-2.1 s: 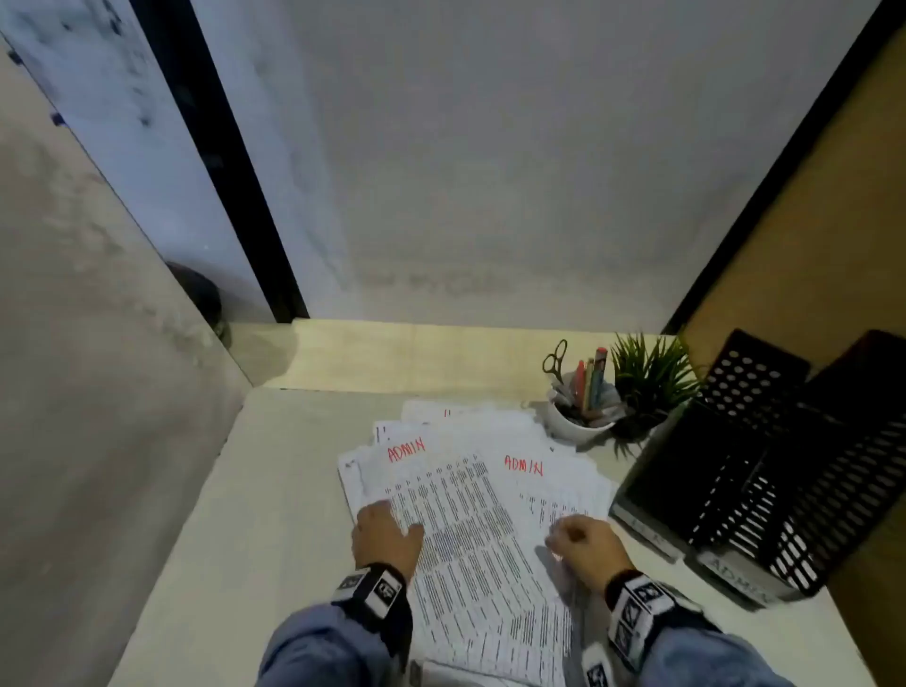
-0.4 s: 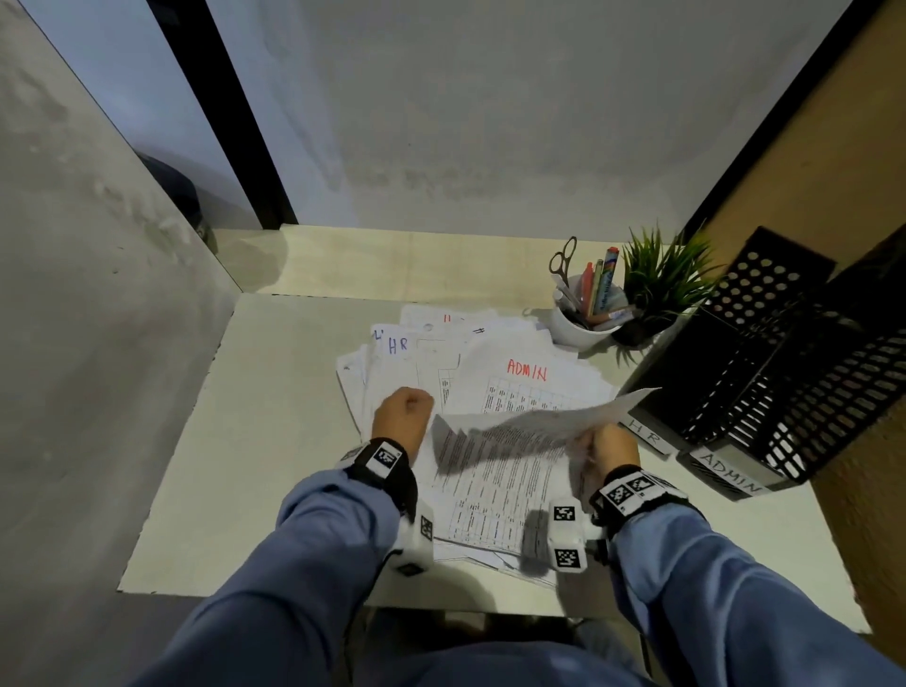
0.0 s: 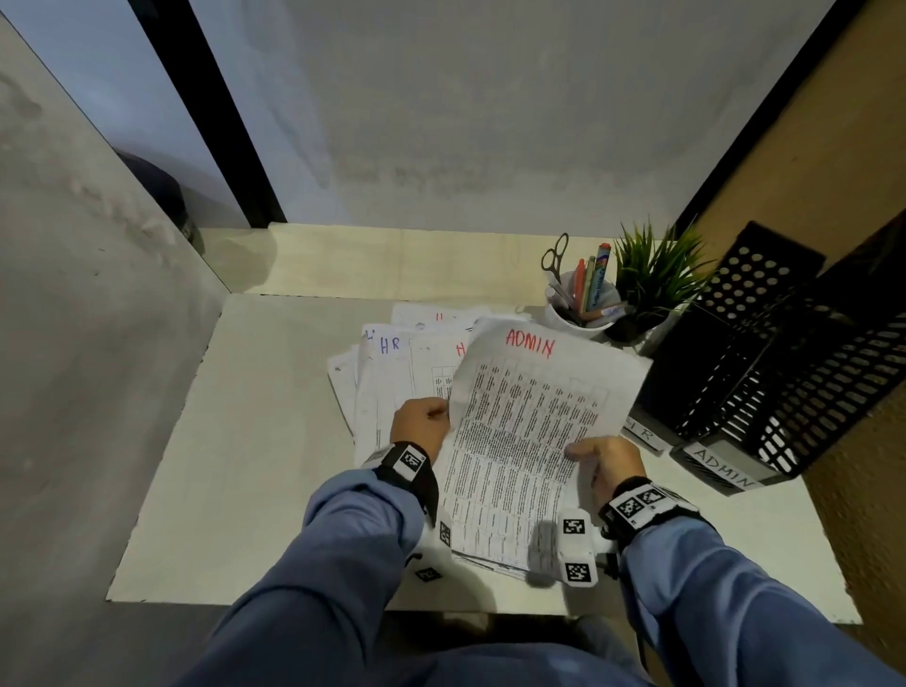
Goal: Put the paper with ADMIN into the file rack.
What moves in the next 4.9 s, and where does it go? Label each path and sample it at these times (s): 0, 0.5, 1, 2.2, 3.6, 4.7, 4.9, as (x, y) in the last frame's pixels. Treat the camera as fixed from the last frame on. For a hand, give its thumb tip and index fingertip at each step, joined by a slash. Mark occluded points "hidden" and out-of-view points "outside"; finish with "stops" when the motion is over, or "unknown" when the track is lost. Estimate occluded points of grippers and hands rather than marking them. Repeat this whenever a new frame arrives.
first bunch of ADMIN papers: (524, 439) (509, 444) (512, 438) (504, 448) (506, 457) (529, 339) (515, 374)
left hand: (445, 414)/(458, 419) (398, 390)/(408, 387) (436, 420)/(459, 402) (405, 407)/(427, 402) (391, 404)/(413, 398) (485, 337)/(470, 310) (485, 369)/(477, 356)
right hand: (562, 452)/(564, 450) (562, 450)/(558, 429) (574, 427)/(576, 399) (551, 453)/(550, 438) (558, 456)/(555, 439) (579, 344)/(593, 332) (543, 393)/(553, 379)

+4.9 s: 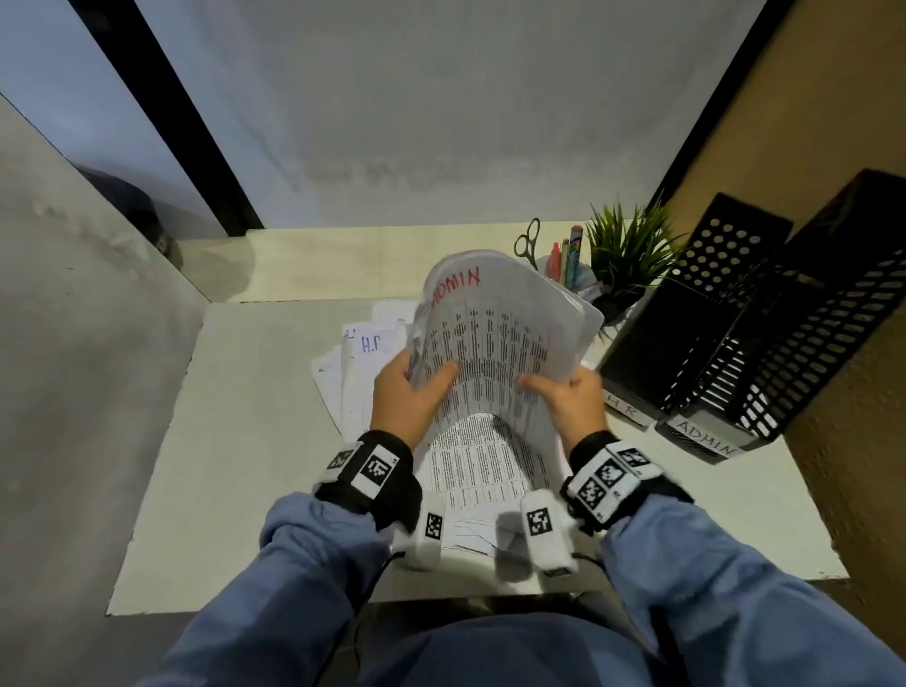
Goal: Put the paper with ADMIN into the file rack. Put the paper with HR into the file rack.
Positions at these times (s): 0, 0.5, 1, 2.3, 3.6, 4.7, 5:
first bunch of ADMIN papers: (493, 361) (570, 353) (840, 280) (819, 342) (793, 351) stops
first bunch of HR papers: hidden hidden (506, 404) (506, 404) (483, 450) (493, 429) (483, 446)
left hand: (459, 358)/(451, 346) (511, 353)/(522, 365) (780, 311)/(816, 256) (448, 396)/(425, 386) (405, 410)/(382, 406) (424, 425)/(440, 407) (387, 418)/(379, 407)
right hand: (519, 378)/(527, 363) (614, 355)/(614, 339) (802, 374)/(812, 359) (738, 328)/(732, 288) (542, 435)/(536, 415) (546, 411)/(554, 389) (553, 424)/(544, 411)

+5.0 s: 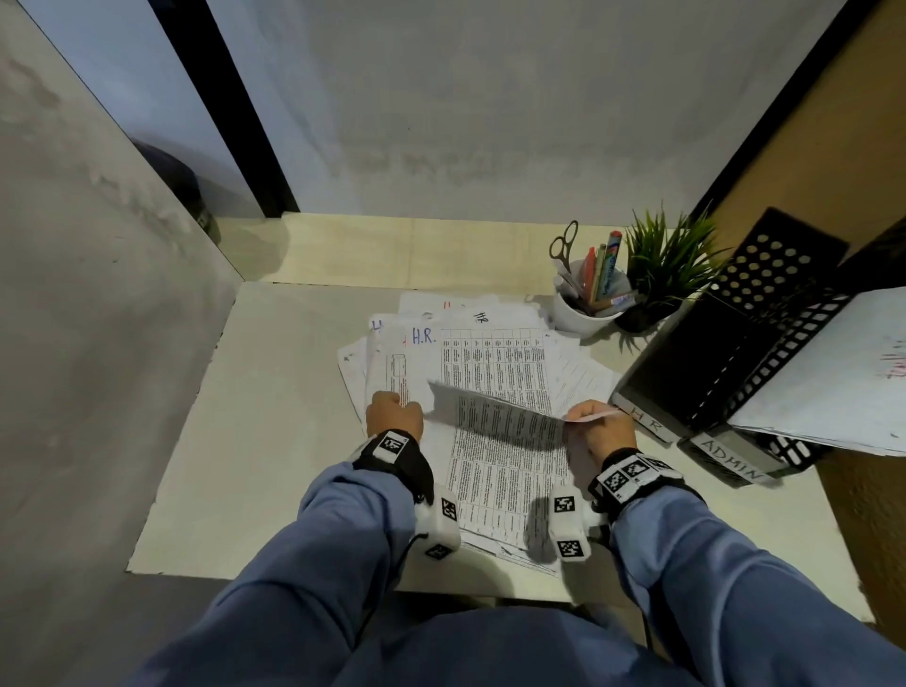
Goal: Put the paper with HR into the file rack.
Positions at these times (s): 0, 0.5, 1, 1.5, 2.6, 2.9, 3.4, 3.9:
first bunch of HR papers: (503, 446) (509, 442) (505, 433) (509, 358) (754, 312) (741, 314) (724, 312) (705, 336)
left hand: (408, 409)/(400, 397) (423, 418)/(435, 407) (434, 369)/(440, 381) (455, 341)/(448, 320) (721, 287)/(716, 269) (702, 282)/(699, 281) (686, 322)/(679, 319) (515, 357)/(496, 353)
right hand: (575, 431)/(567, 417) (574, 439)/(573, 422) (563, 426)/(564, 403) (572, 350)/(578, 316) (678, 445)/(668, 399) (675, 452)/(669, 401) (671, 450)/(669, 399) (635, 441)/(629, 430)

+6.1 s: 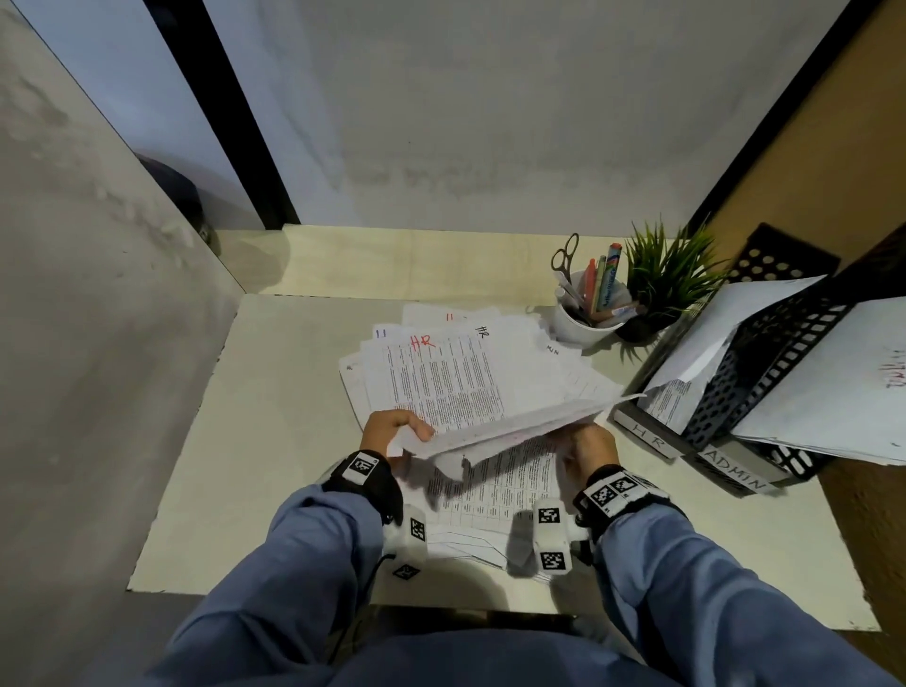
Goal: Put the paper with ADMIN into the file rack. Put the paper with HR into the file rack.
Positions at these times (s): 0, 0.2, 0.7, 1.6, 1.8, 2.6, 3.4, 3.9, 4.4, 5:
first bunch of ADMIN papers: (841, 390) (841, 390) (841, 390) (841, 390) (858, 416) hidden hidden hidden hidden hidden
second bunch of ADMIN papers: (495, 446) (499, 432) (511, 329) (899, 300) outside (854, 358) (842, 392) stops
second bunch of HR papers: (446, 390) (446, 390) (446, 390) (446, 390) (446, 390) (446, 390) (446, 390) (456, 409) (473, 409) (487, 454)
left hand: (411, 442)/(426, 435) (430, 396)/(441, 399) (460, 340)/(445, 309) (783, 336)/(842, 299) (865, 368)/outside (822, 437)/(809, 396) (420, 424)/(368, 409) (390, 407)/(392, 398) (402, 394)/(407, 406) (391, 399)/(382, 371)
right hand: (563, 438)/(557, 432) (545, 432)/(546, 421) (552, 359)/(558, 357) (843, 421)/(873, 450) (865, 427)/(878, 419) (899, 421)/outside (556, 445)/(556, 418) (535, 450)/(554, 432) (522, 432)/(522, 420) (561, 456)/(558, 440)

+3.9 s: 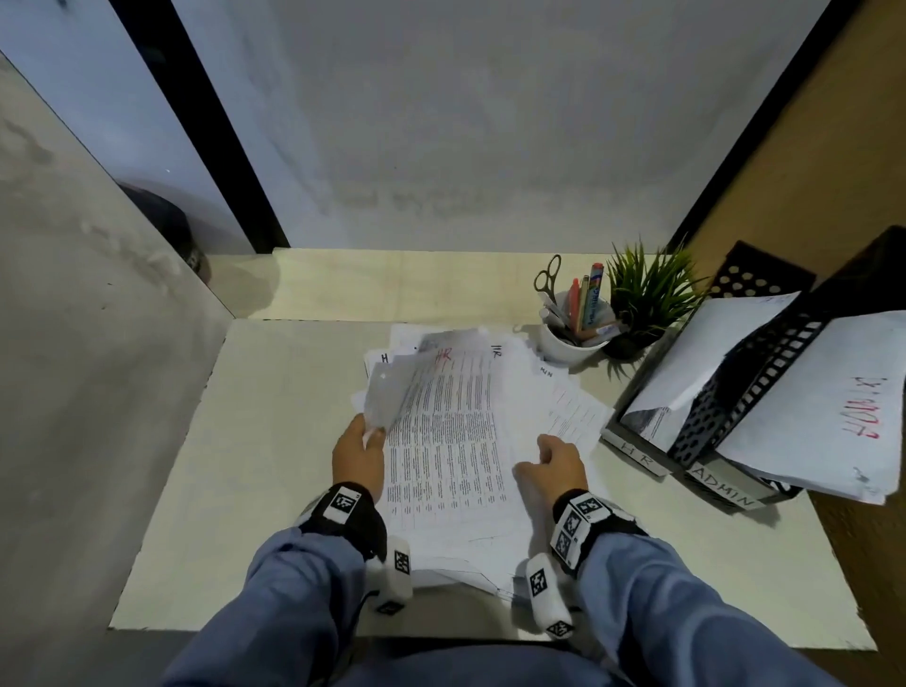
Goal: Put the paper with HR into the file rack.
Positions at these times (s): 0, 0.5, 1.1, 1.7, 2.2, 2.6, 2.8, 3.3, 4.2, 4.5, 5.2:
first bunch of HR papers: (694, 361) (694, 361) (694, 361) (694, 361) (694, 361) (694, 361) (694, 361) (694, 361) (721, 337) (729, 350) (730, 344)
second bunch of HR papers: (442, 432) (460, 431) (475, 476) (482, 455) (490, 451) (503, 462) (509, 474) (509, 390) (629, 287) (690, 318) (690, 346)
third bunch of ADMIN papers: hidden hidden hidden hidden hidden (463, 403) (449, 405) (467, 422) (510, 466) stops
left hand: (377, 431)/(379, 421) (388, 418)/(393, 430) (378, 423)/(369, 395) (389, 439)/(412, 429) (423, 438)/(417, 437) (411, 413)/(410, 434) (393, 415)/(398, 428) (456, 384)/(452, 369) (576, 276)/(572, 283) (672, 272)/(671, 266) (678, 361)/(677, 331)
right hand: (523, 471)/(541, 453) (508, 454)/(508, 441) (549, 477)/(544, 462) (534, 483)/(533, 456) (550, 467)/(547, 436) (552, 455)/(555, 446) (556, 461)/(571, 458) (550, 403)/(552, 387) (675, 362)/(718, 368) (708, 393)/(700, 391) (709, 414)/(711, 364)

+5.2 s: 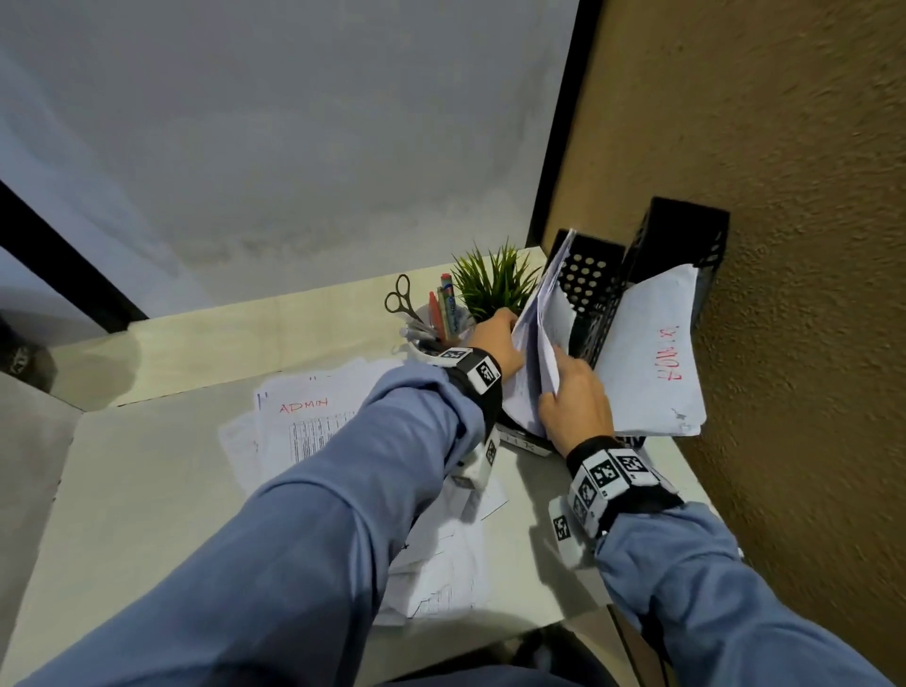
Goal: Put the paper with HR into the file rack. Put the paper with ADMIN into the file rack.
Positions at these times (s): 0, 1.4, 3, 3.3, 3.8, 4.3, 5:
third bunch of ADMIN papers: (323, 432) (348, 485) (379, 480) (369, 435) (345, 427) (349, 412) (418, 396)
left hand: (521, 350)/(517, 322) (296, 494)/(288, 501) (307, 508)/(321, 474) (319, 464)/(316, 443) (239, 398)/(286, 376) (326, 448)/(290, 410) (363, 399)/(352, 438)
right hand: (554, 392)/(548, 347) (438, 489)/(436, 466) (438, 453)/(450, 448) (417, 438)/(417, 418) (406, 407)/(404, 391) (423, 403)/(425, 376) (485, 399)/(486, 394)

